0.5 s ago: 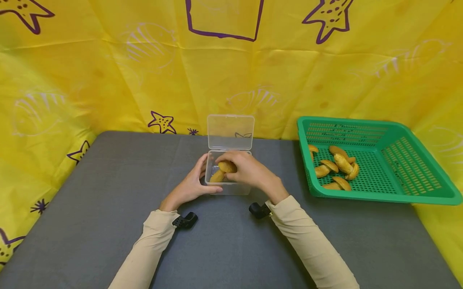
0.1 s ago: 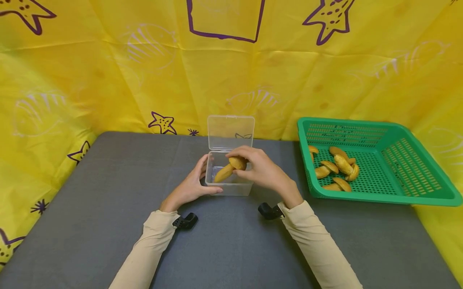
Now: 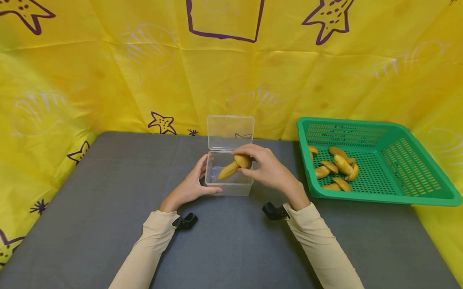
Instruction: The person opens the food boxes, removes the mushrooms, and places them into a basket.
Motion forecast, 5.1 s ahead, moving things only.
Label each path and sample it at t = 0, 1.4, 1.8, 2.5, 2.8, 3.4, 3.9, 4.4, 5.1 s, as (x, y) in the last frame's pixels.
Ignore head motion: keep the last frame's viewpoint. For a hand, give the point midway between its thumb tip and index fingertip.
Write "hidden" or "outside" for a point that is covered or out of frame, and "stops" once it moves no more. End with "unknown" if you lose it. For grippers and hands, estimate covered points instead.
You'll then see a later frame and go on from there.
yellow-brown mushroom with a long stem: (234, 166) (301, 161) (320, 161) (344, 163) (346, 167) (339, 173) (334, 180) (328, 178) hidden
right hand: (232, 164) (302, 160) (322, 160) (347, 163) (351, 165) (344, 169) (342, 167) (344, 165) (316, 162)

